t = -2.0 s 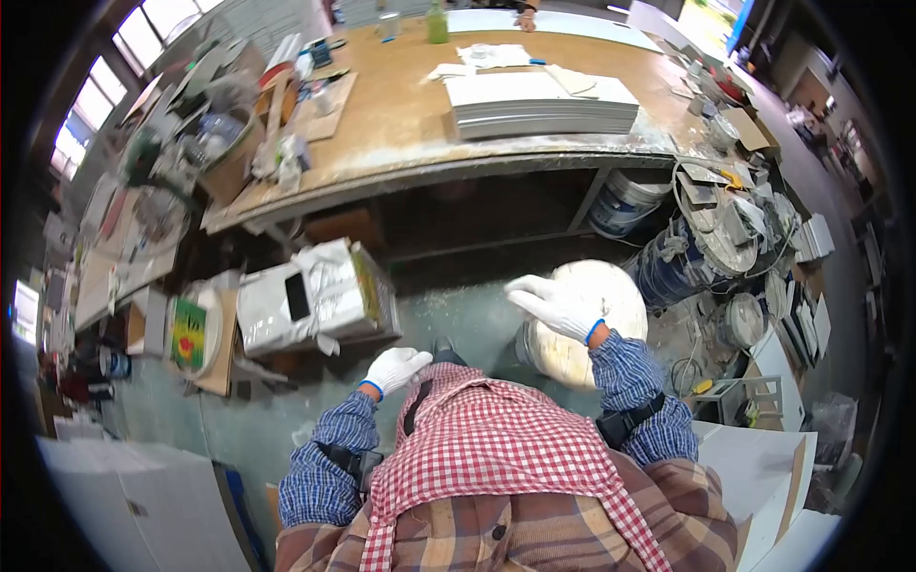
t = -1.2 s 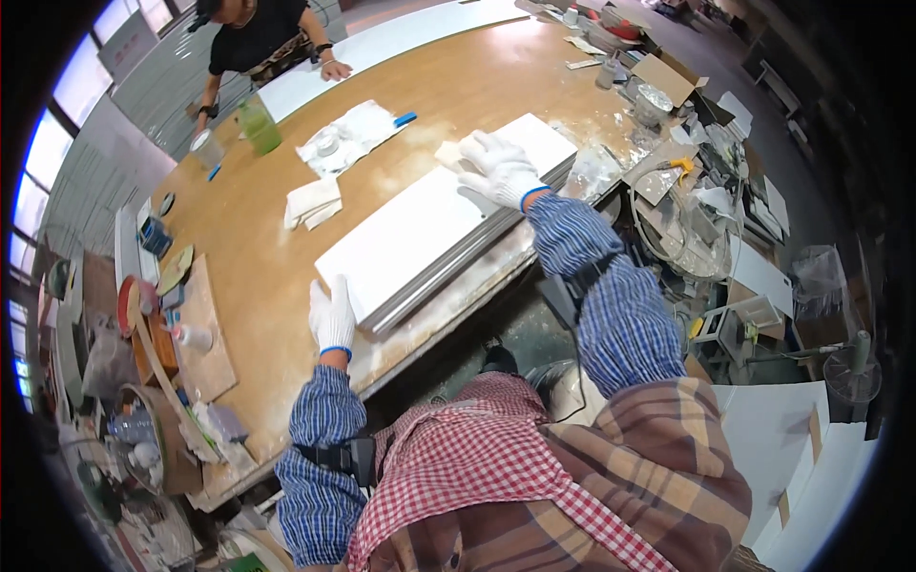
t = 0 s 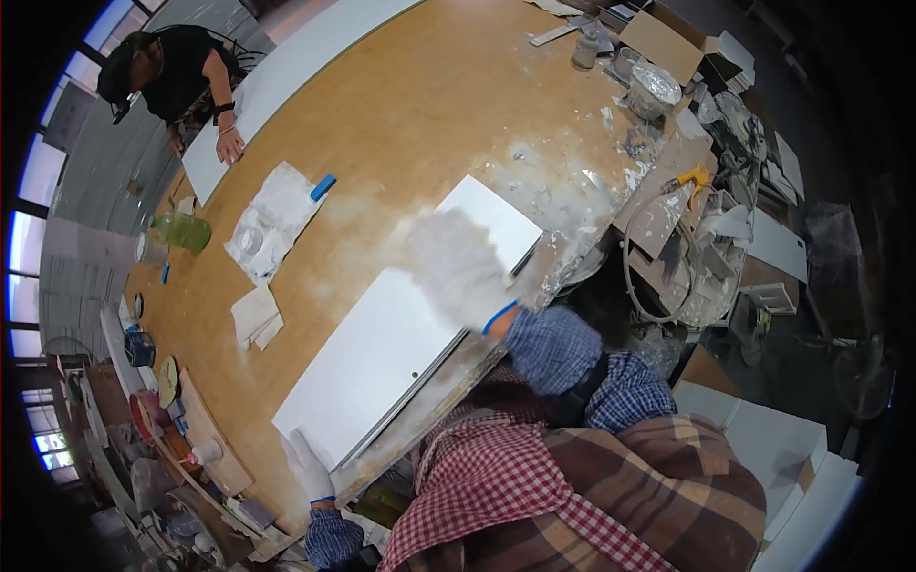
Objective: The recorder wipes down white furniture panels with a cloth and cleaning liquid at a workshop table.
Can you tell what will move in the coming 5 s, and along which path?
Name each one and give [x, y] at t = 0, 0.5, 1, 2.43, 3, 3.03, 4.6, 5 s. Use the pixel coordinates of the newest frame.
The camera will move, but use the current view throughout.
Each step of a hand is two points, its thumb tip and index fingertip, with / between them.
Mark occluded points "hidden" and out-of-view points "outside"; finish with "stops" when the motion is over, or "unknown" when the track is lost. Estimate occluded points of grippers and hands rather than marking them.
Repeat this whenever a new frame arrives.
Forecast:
beige wiping cloth: [429, 246] [417, 243] [340, 357] [279, 453] [309, 420] [300, 433] [434, 243] [276, 475]
left hand: [293, 433]/[286, 424] [300, 432]/[288, 422] [352, 443]/[314, 419] [385, 429]/[320, 405] [367, 438]/[303, 417] [358, 438]/[301, 417] [338, 439]/[304, 421] [372, 438]/[326, 410]
right hand: [423, 276]/[417, 247] [427, 262]/[423, 229] [373, 348]/[361, 324] [324, 427]/[302, 417] [360, 409]/[342, 382] [354, 420]/[332, 398] [435, 257]/[427, 224] [316, 463]/[292, 457]

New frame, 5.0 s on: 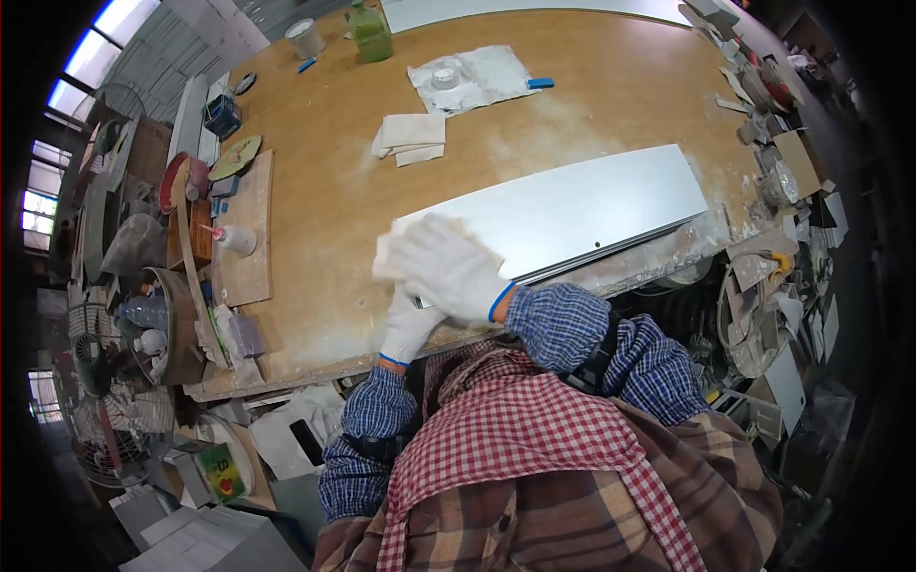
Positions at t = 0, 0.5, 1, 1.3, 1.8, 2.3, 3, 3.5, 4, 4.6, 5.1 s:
beige wiping cloth: [415, 252] [600, 182] [702, 177] [743, 208] [510, 279] [650, 143] [645, 153] [433, 320] [574, 197] [483, 280] [513, 238]
white grooved furniture panel: [555, 217] [555, 217] [578, 231] [602, 231] [567, 227] [537, 244] [540, 241] [562, 230] [549, 249] [567, 233] [577, 229]
left hand: [458, 308]/[425, 257] [434, 308]/[399, 249] [420, 316]/[424, 285] [465, 338]/[470, 305] [425, 313]/[439, 312] [403, 323]/[421, 315] [393, 312]/[414, 297] [450, 321]/[446, 292] [440, 301]/[479, 277] [422, 298]/[468, 272] [474, 302]/[483, 277]
right hand: [412, 289]/[389, 268] [590, 208]/[579, 183] [714, 187]/[703, 183] [756, 204]/[748, 199] [504, 303]/[499, 284] [637, 158]/[639, 141] [634, 168]/[639, 148] [438, 361]/[410, 339] [572, 218]/[555, 196] [487, 307]/[469, 288] [485, 271]/[492, 226]

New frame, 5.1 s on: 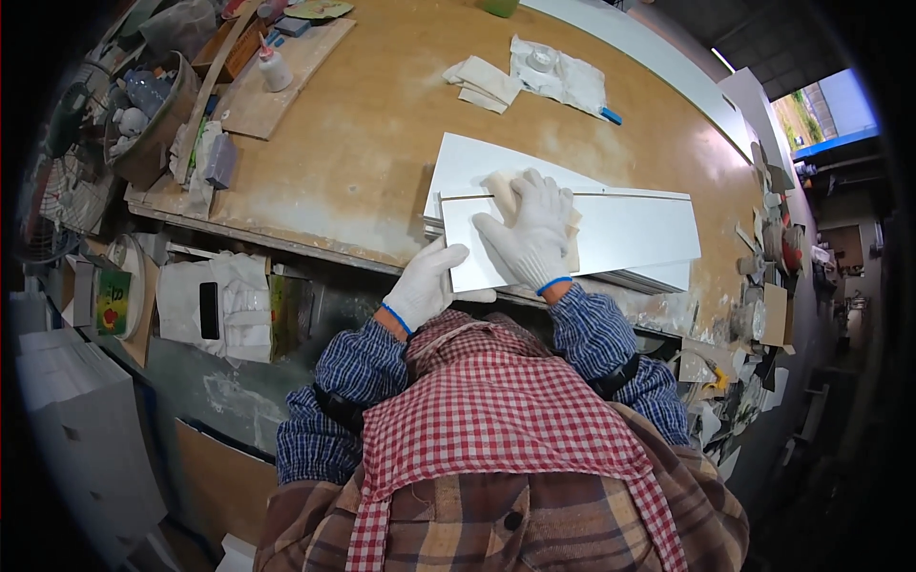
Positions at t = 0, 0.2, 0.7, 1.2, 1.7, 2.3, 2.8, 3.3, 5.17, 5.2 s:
beige wiping cloth: [527, 209] [525, 206] [525, 205] [544, 204] [544, 304] [534, 273] [512, 282] [487, 284] [453, 215] [448, 221]
left hand: [461, 243]/[476, 229] [462, 244]/[476, 230] [464, 245]/[477, 229] [458, 236]/[481, 233] [399, 208]/[479, 230] [457, 232]/[473, 232] [468, 249]/[480, 250] [451, 281]/[461, 267] [376, 209]/[437, 208] [371, 208]/[432, 204]
right hand: [485, 223]/[514, 188] [481, 214]/[512, 188] [486, 207]/[513, 188] [529, 208]/[535, 182] [545, 316]/[531, 290] [497, 323]/[480, 287] [496, 321]/[471, 295] [471, 315]/[452, 298] [430, 233]/[427, 208] [420, 242]/[415, 217]

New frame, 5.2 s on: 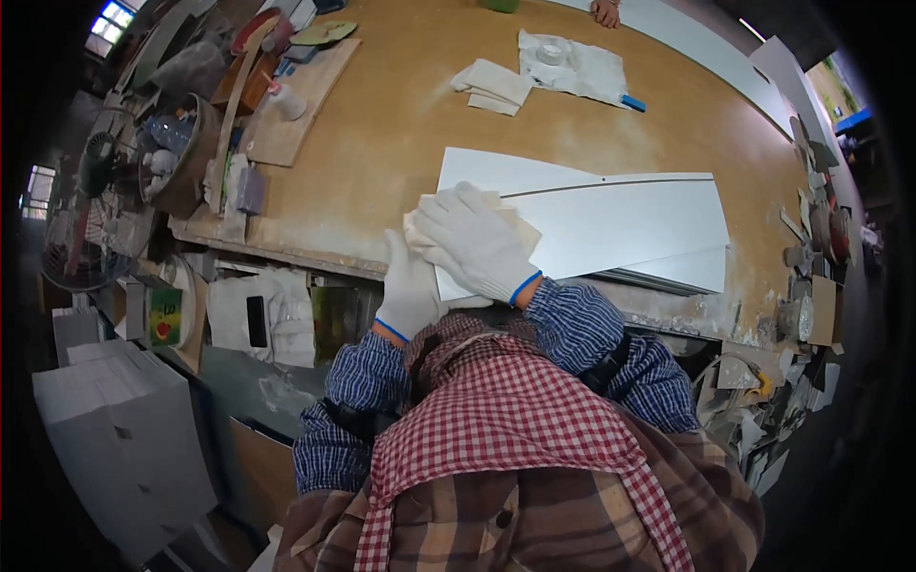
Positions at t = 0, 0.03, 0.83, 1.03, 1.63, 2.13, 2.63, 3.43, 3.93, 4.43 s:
beige wiping cloth: [461, 229] [457, 235] [666, 310] [673, 283] [492, 218] [581, 214] [644, 211] [710, 232] [526, 190] [503, 173]
white grooved furniture panel: [587, 227] [586, 228] [506, 198] [388, 162] [370, 159] [362, 158] stops
left hand: [389, 228]/[451, 220] [384, 228]/[447, 217] [341, 254]/[368, 248] [276, 285]/[297, 269] [358, 272]/[378, 296] [449, 185]/[431, 164] [435, 179]/[415, 159] [429, 182]/[411, 162] [451, 181]/[432, 162] [486, 246]/[444, 181]
right hand: [439, 249]/[435, 224] [430, 258]/[424, 234] [716, 297]/[694, 274] [702, 271]/[694, 256] [450, 240]/[453, 209] [550, 213]/[562, 189] [622, 204]/[627, 194] [691, 228]/[696, 219] [489, 207]/[487, 185] [474, 183]/[472, 149]

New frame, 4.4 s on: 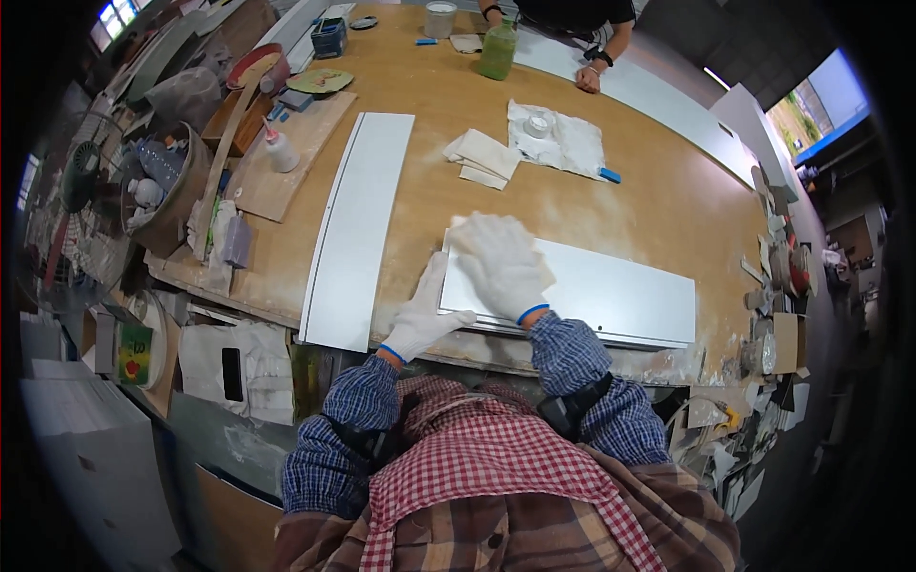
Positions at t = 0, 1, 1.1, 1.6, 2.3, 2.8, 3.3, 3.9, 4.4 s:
beige wiping cloth: [495, 249] [535, 258] [496, 254] [511, 260] [584, 260] [468, 301] [585, 269] [656, 288] [666, 285]
left hand: [474, 316]/[435, 252] [476, 319]/[448, 260] [478, 317]/[448, 259] [478, 320]/[459, 272] [471, 316]/[456, 271] [460, 308]/[454, 272] [475, 292]/[461, 251] [509, 269]/[499, 239] [492, 273]/[483, 244]
right hand: [467, 258]/[466, 225] [507, 271]/[506, 243] [474, 266]/[468, 240] [488, 263]/[490, 238] [557, 255]/[563, 231] [438, 333]/[423, 311] [570, 280]/[571, 257] [630, 286]/[648, 266] [647, 294]/[663, 276]

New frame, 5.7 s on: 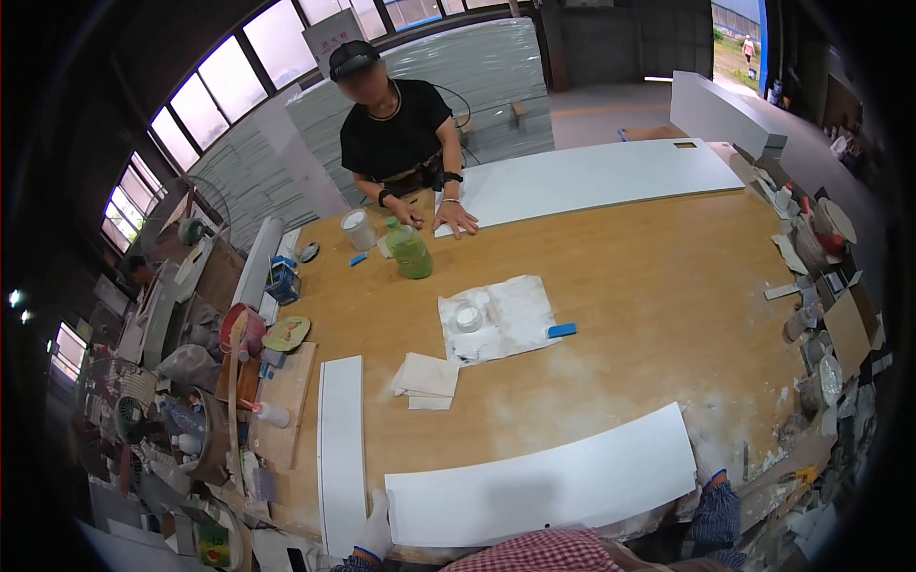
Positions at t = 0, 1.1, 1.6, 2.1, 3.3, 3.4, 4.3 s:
beige wiping cloth: hidden [729, 378] [450, 458] [538, 456] [686, 387] [633, 408] [600, 422]
stack of white furniture panels: [544, 489] [543, 456] [562, 451] stops
left hand: [392, 499]/[397, 496] [424, 481]/[411, 459] [476, 497]/[442, 464] [439, 507]/[417, 468] [462, 460]/[447, 436] [455, 459]/[441, 435] [450, 490]/[417, 461]
right hand: [690, 429]/[686, 432] [729, 384]/[729, 368] [433, 481]/[419, 465] [540, 479]/[521, 471] [666, 393]/[673, 371] [609, 413]/[612, 389] [576, 422]/[578, 395]

